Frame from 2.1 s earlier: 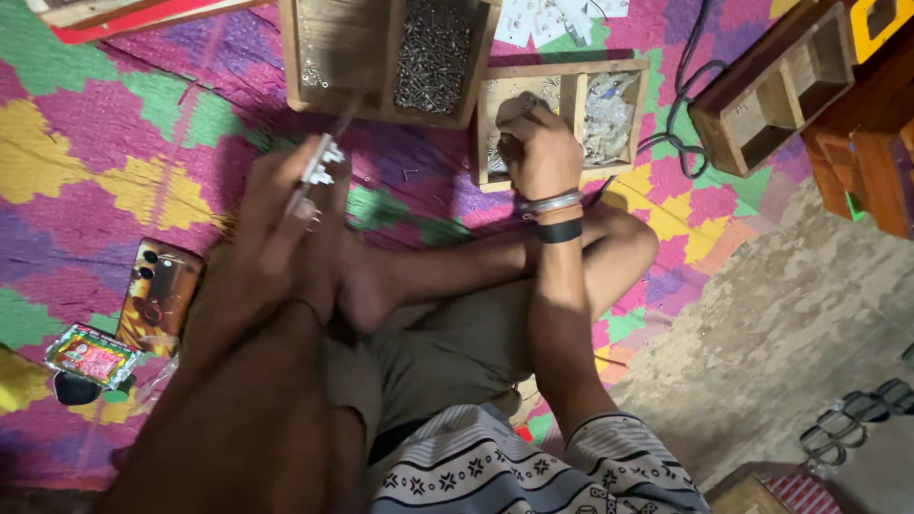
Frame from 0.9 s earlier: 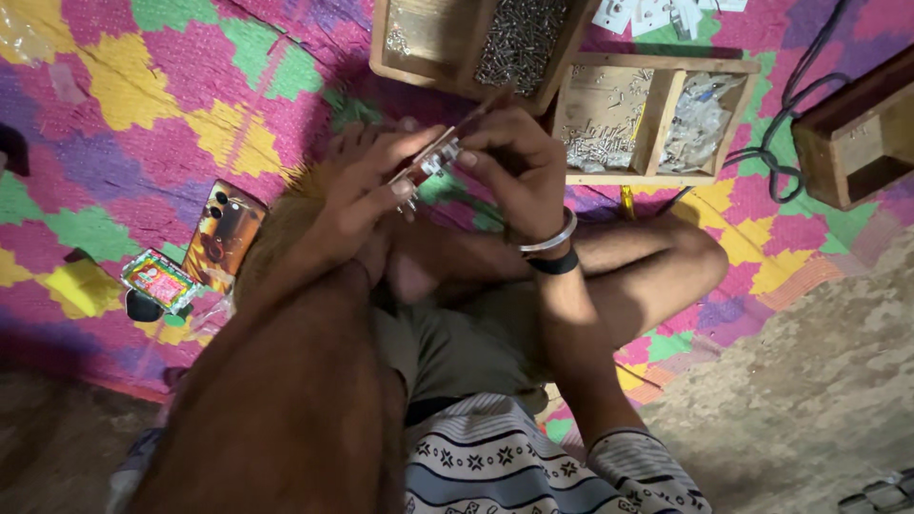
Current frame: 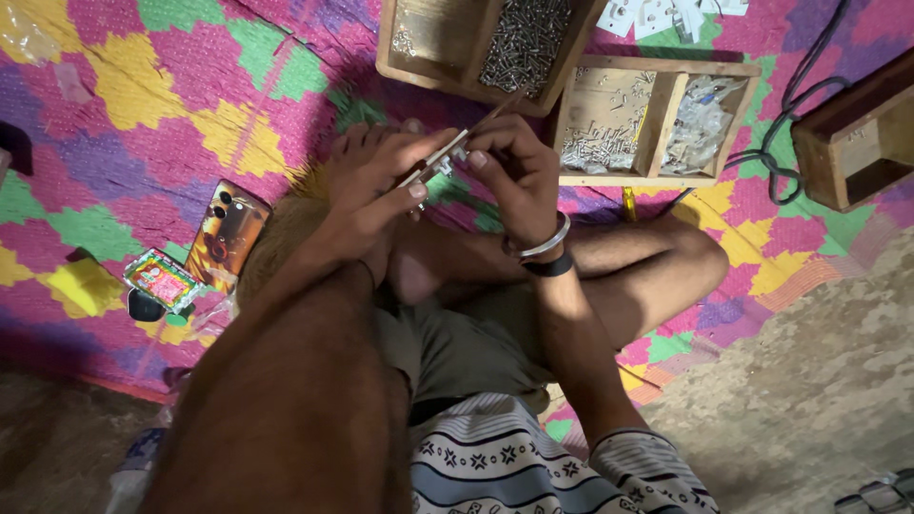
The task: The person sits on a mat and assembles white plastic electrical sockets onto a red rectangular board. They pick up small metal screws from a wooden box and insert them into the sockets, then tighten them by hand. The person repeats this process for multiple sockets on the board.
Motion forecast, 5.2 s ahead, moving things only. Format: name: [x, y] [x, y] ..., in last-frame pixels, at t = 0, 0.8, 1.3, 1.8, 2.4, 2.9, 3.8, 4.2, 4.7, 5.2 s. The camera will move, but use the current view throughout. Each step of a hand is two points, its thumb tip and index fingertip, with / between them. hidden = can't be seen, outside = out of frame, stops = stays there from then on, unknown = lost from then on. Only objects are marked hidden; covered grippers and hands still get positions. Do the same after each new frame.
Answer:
dark red-brown socket board: [450, 148] [454, 144] [456, 145] [446, 142] [451, 144] [447, 147] [451, 147] [472, 145] [420, 145] [436, 139]
left hand: [421, 194]/[447, 135] [421, 185]/[447, 133] [428, 189]/[447, 137] [417, 181]/[438, 133] [426, 179]/[445, 132] [423, 180]/[444, 136] [427, 189]/[445, 135] [445, 217]/[462, 144] [417, 186]/[384, 89] [429, 174]/[411, 84]
right hand: [474, 156]/[475, 152] [469, 150]/[474, 144] [489, 132]/[492, 136] [451, 143]/[463, 142] [488, 121]/[486, 125] [478, 131]/[491, 135] [476, 143]/[487, 148] [530, 120]/[509, 136] outside [603, 93]/[612, 42]

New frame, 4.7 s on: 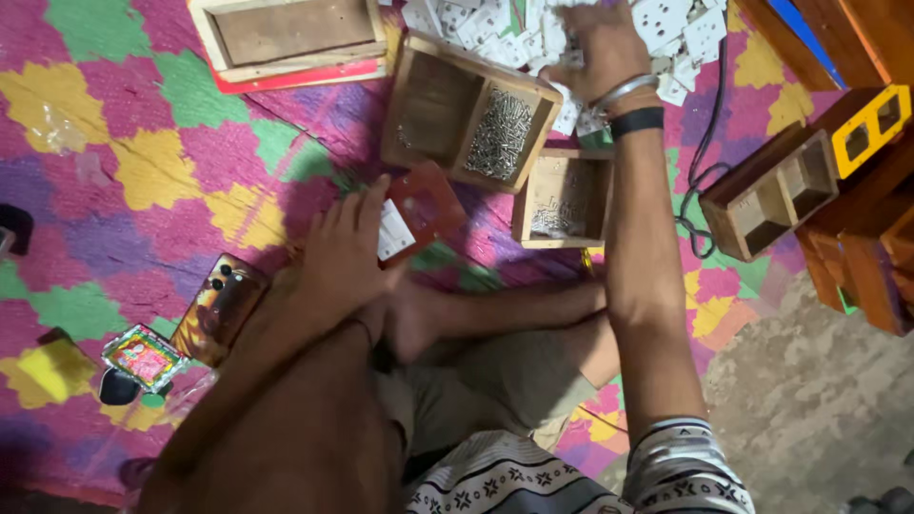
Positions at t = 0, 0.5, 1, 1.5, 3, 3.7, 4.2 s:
dark red-brown socket board: [408, 218] [424, 213] [400, 220] [409, 235] [404, 227] [404, 225] [389, 231]
white five-pin socket: hidden [556, 159] [420, 223] [420, 229] [421, 213] [413, 213] [429, 224]
left hand: [404, 255]/[379, 173] [415, 244]/[405, 169] [398, 265]/[401, 183] [409, 264]/[407, 186] [407, 258]/[398, 176] [401, 251]/[390, 175] [409, 252]/[417, 183]
right hand: [557, 55]/[568, 9] [557, 175]/[560, 138] [438, 223]/[452, 211] [430, 233]/[441, 210] [436, 239]/[447, 222] [492, 160]/[496, 157] [455, 228]/[458, 207]

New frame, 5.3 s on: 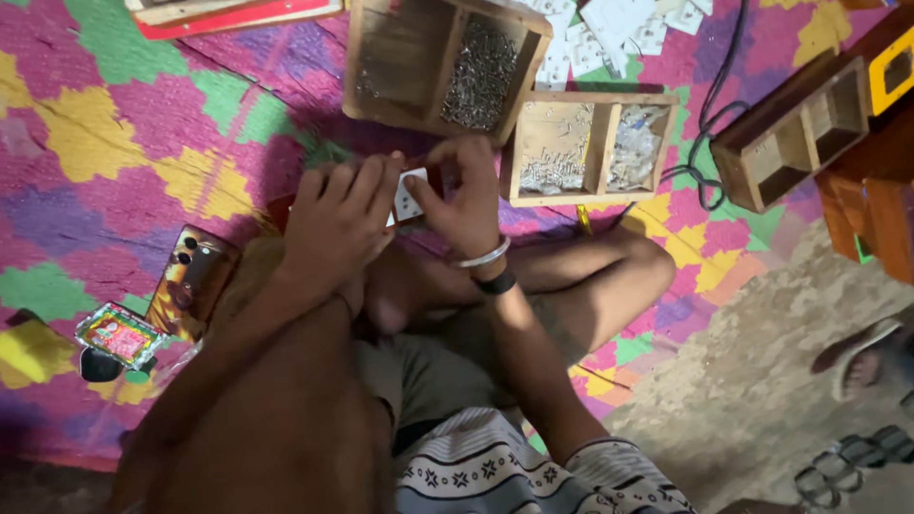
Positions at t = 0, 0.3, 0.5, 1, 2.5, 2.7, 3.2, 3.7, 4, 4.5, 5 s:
dark red-brown socket board: [374, 203] [382, 196] [394, 194] [362, 179] [349, 193] [359, 192] [367, 191] [383, 193] [386, 194] [382, 192] [370, 194]
white five-pin socket: [410, 194] [406, 183] [422, 179] [375, 150] [370, 153] [383, 153] [392, 154] [410, 156] [414, 158] [408, 155] [391, 151]
left hand: [386, 215]/[393, 152] [396, 221]/[381, 142] [397, 235]/[427, 190] [373, 218]/[380, 158] [327, 209]/[339, 135] [337, 215]/[360, 137] [351, 208]/[363, 139] [358, 210]/[382, 142] [361, 214]/[387, 143] [352, 208]/[378, 141] [335, 195]/[372, 149]
right hand: [410, 178]/[429, 157] [433, 178]/[431, 162] [455, 172]/[445, 165] [474, 116]/[486, 101] [544, 175]/[547, 164] [532, 164]/[528, 154] [526, 164]/[519, 157] [464, 180]/[465, 173] [449, 171]/[442, 168] [433, 169]/[430, 167] [412, 179]/[421, 175]

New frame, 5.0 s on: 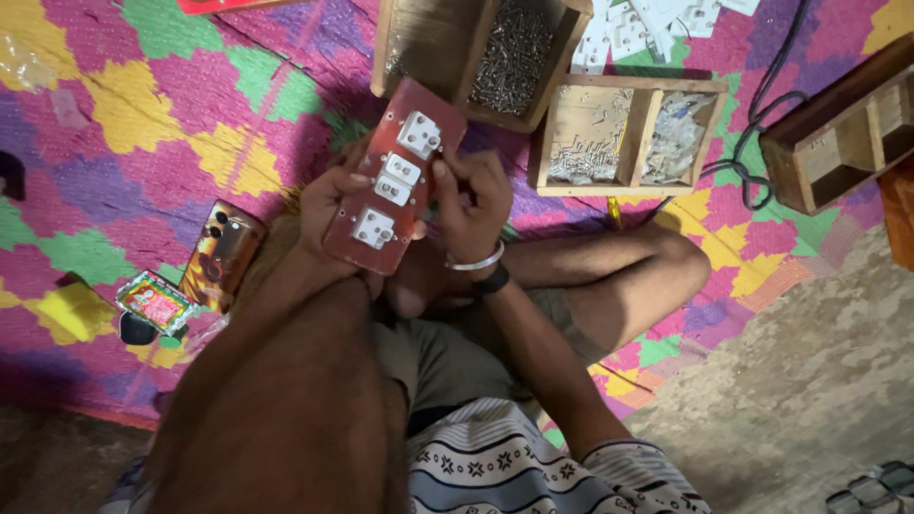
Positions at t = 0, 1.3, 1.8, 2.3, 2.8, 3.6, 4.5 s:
dark red-brown socket board: [396, 177] [382, 175] [387, 173] [422, 195] [425, 198] [419, 192] [421, 190]
white five-pin socket: [418, 134] [404, 132] [408, 130] [457, 162] [455, 177] [446, 173] [447, 169]
left hand: [360, 177]/[400, 131] [352, 180]/[378, 123] [362, 182]/[373, 125] [405, 217]/[433, 146] [408, 223]/[443, 158] [399, 222]/[432, 158] [415, 228]/[429, 156]
right hand: [438, 164]/[447, 160] [547, 147]/[547, 150] [558, 144]/[557, 147] [494, 177]/[499, 169] [467, 179]/[469, 168] [454, 174]/[462, 165] [461, 158]/[472, 150]

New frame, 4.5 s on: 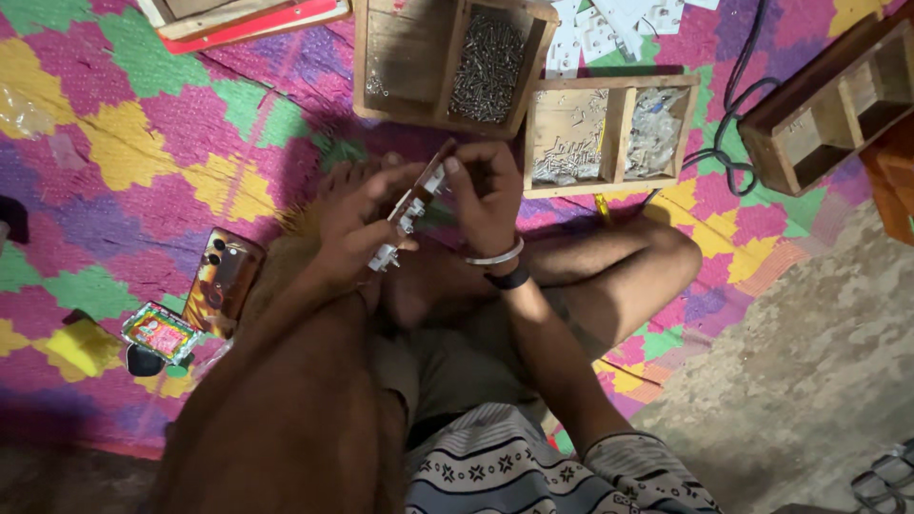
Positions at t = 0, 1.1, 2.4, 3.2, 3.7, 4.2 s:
dark red-brown socket board: [411, 203] [404, 172] [395, 135] outside hidden hidden
white five-pin socket: [436, 180] [423, 151] [408, 126] hidden hidden hidden
bright red three-slot board: [251, 29] [251, 29] [251, 29] [251, 29] outside outside
shallow wooden switchboard box: [231, 10] [231, 10] [433, 168] outside hidden hidden
left hand: [408, 240]/[417, 169] [418, 205]/[420, 131] [381, 184]/[382, 78] outside [292, 10]/outside [271, 67]/outside
right hand: [447, 168]/[458, 160] [498, 148]/[508, 144] [436, 173]/[455, 117] [538, 200]/[558, 178] [536, 190]/[534, 181] [556, 148]/[563, 142]

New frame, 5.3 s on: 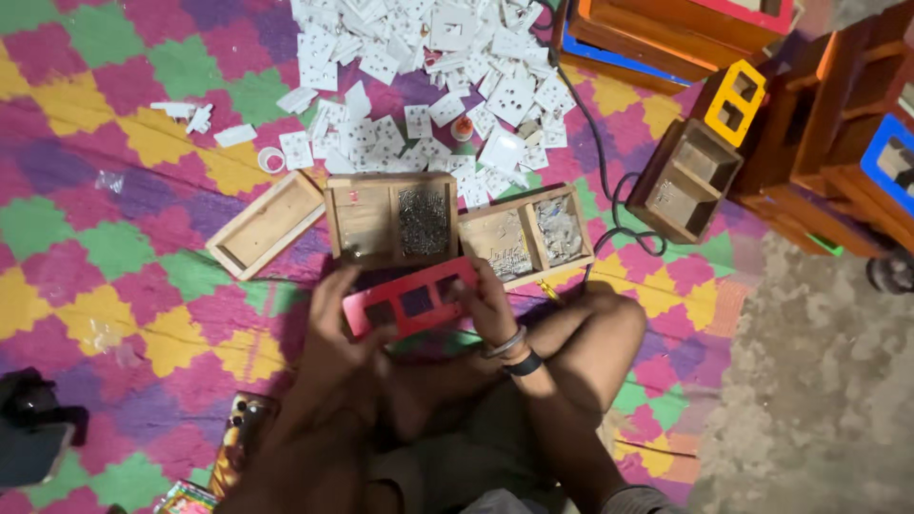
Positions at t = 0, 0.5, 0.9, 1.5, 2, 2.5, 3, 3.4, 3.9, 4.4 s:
bright red three-slot board: [411, 300] [396, 314] [391, 288] [411, 277] [393, 275] [395, 279] [408, 276] [411, 273] [416, 269] [404, 270]
white five-pin socket: hidden hidden [461, 159] [389, 305] [370, 302] [374, 303] [385, 299] [389, 296] [392, 293] [378, 295]
left hand: [389, 333]/[350, 275] [332, 308]/[361, 283] [335, 290]/[368, 265] [389, 299]/[395, 266] [366, 291]/[369, 263] [369, 292]/[374, 264] [380, 288]/[387, 262] [382, 285]/[388, 258] [389, 284]/[395, 257] [372, 286]/[381, 259]
right hand: [455, 282]/[455, 260] [445, 108]/[447, 91] [457, 157]/[467, 165] [402, 310]/[412, 302] [491, 258]/[488, 263] [490, 260]/[496, 252] [506, 247]/[508, 246] [442, 306]/[442, 298] [412, 319]/[411, 312] [394, 318]/[416, 322]

